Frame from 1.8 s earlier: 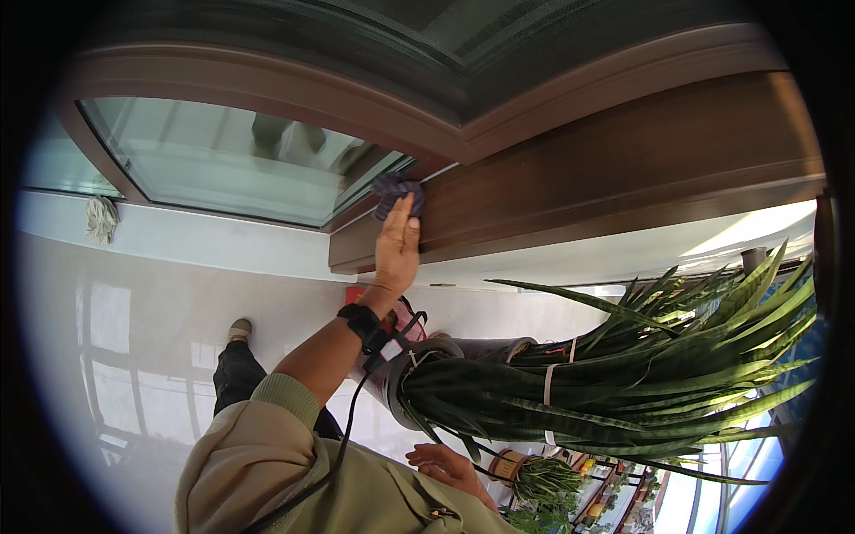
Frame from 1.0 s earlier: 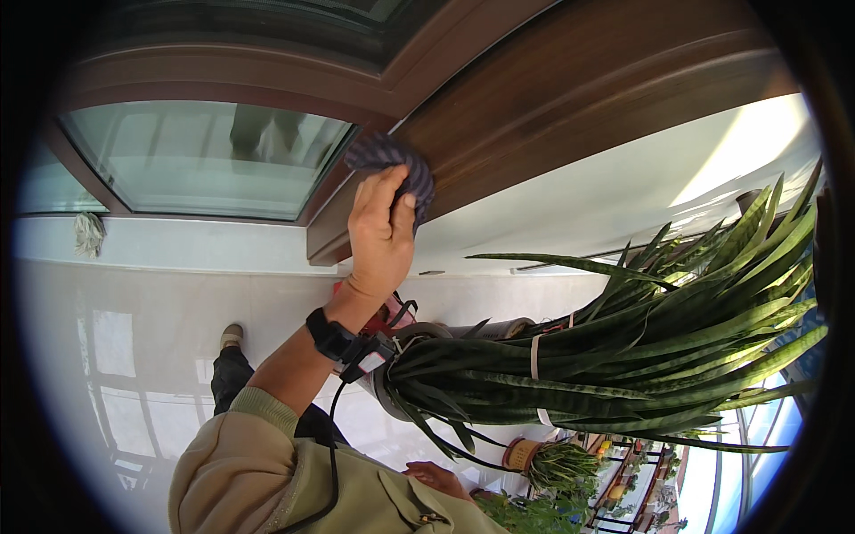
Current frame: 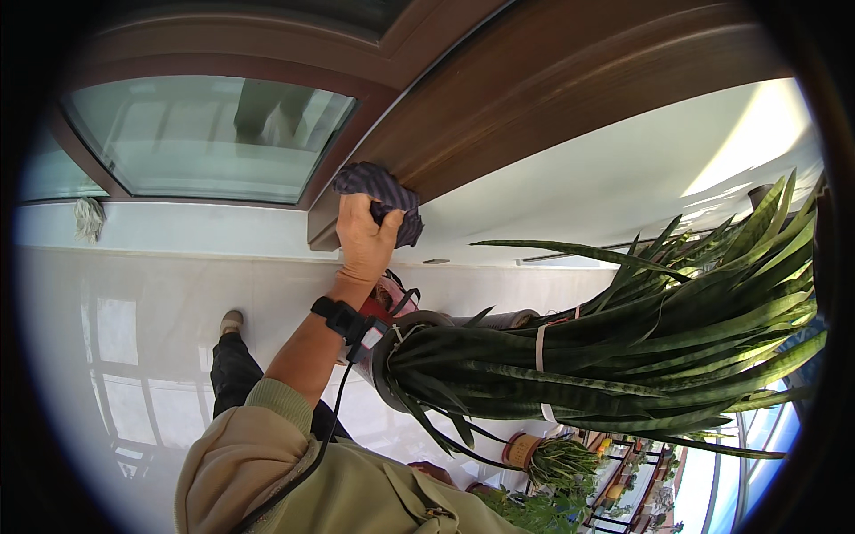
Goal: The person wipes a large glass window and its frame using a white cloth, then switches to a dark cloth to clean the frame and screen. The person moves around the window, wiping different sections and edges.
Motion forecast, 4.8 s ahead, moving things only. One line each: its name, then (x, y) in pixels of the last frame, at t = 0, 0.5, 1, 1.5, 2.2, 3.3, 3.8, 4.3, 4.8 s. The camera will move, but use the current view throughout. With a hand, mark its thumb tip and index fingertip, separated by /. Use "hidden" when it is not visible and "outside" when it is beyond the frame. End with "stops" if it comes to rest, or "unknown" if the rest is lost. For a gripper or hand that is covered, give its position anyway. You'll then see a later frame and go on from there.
dark purple striped cloth: (381, 198) (401, 191) (381, 183) (332, 215) (312, 226) (334, 218) (310, 282) (274, 310) (423, 228)
left hand: (394, 208)/(377, 200) (411, 203)/(391, 197) (382, 201)/(374, 165) (329, 205)/(331, 195) (315, 222)/(317, 215) (337, 233)/(335, 212) (297, 267)/(307, 268) (265, 305)/(281, 316) (263, 256)/(297, 254)
right hand: (407, 474)/(405, 459) (400, 474)/(396, 459) (332, 446)/(338, 440) (290, 444)/(306, 426) (293, 437)/(308, 417) (295, 441)/(307, 425) (291, 435)/(302, 420) (269, 342)/(278, 319) (428, 229)/(445, 229)

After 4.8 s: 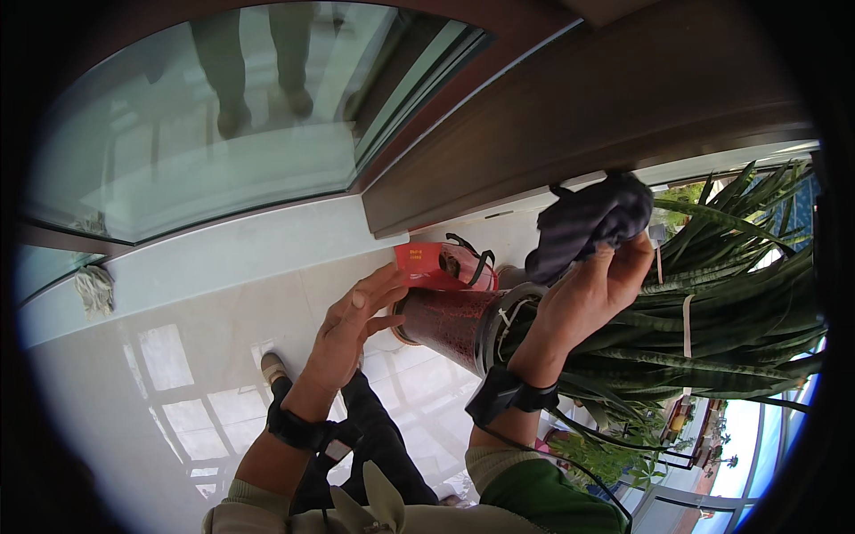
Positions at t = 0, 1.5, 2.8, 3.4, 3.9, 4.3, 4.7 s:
dark purple striped cloth: (590, 222) (400, 226) (320, 197) (290, 216) (177, 258) (354, 225) (142, 290)
left hand: (354, 297)/(389, 269) (312, 479)/(279, 456) (312, 476)/(288, 464) (315, 474)/(287, 462) (315, 475)/(288, 465) (315, 473)/(289, 462) (311, 468)/(287, 460)
right hand: (603, 225)/(617, 220) (406, 230)/(413, 227) (323, 203)/(331, 197) (286, 224)/(304, 207) (183, 263)/(177, 249) (355, 239)/(357, 220) (163, 298)/(147, 293)

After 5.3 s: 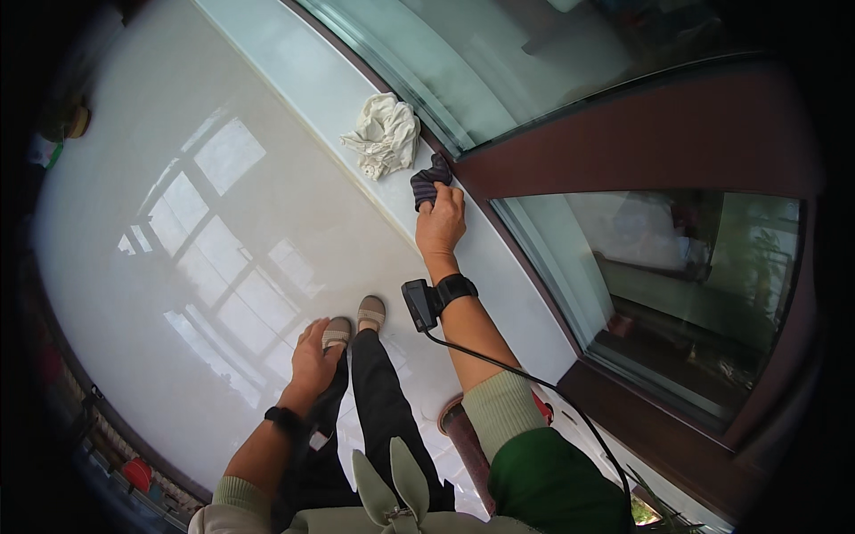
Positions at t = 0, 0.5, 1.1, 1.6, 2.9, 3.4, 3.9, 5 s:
dark purple striped cloth: (430, 180) (484, 249) (456, 234) (451, 177) (444, 154) (509, 162) (666, 149) (787, 113)
white cloth: (383, 135) (393, 135) (492, 237) (496, 252) (475, 247) (460, 244) (475, 248) (656, 408)
left hand: (338, 348)/(326, 320) (397, 168)/(404, 139) (462, 244)/(466, 239) (472, 195)/(465, 190) (454, 175)/(434, 152) (512, 189)/(499, 162) (634, 200)/(630, 153) (767, 146)/(784, 111)
right hand: (429, 205)/(436, 187) (485, 262)/(492, 242) (465, 267)/(475, 240) (481, 277)/(485, 278) (482, 292)/(488, 289) (479, 288)/(486, 288) (476, 282)/(482, 275) (520, 374)/(514, 376)

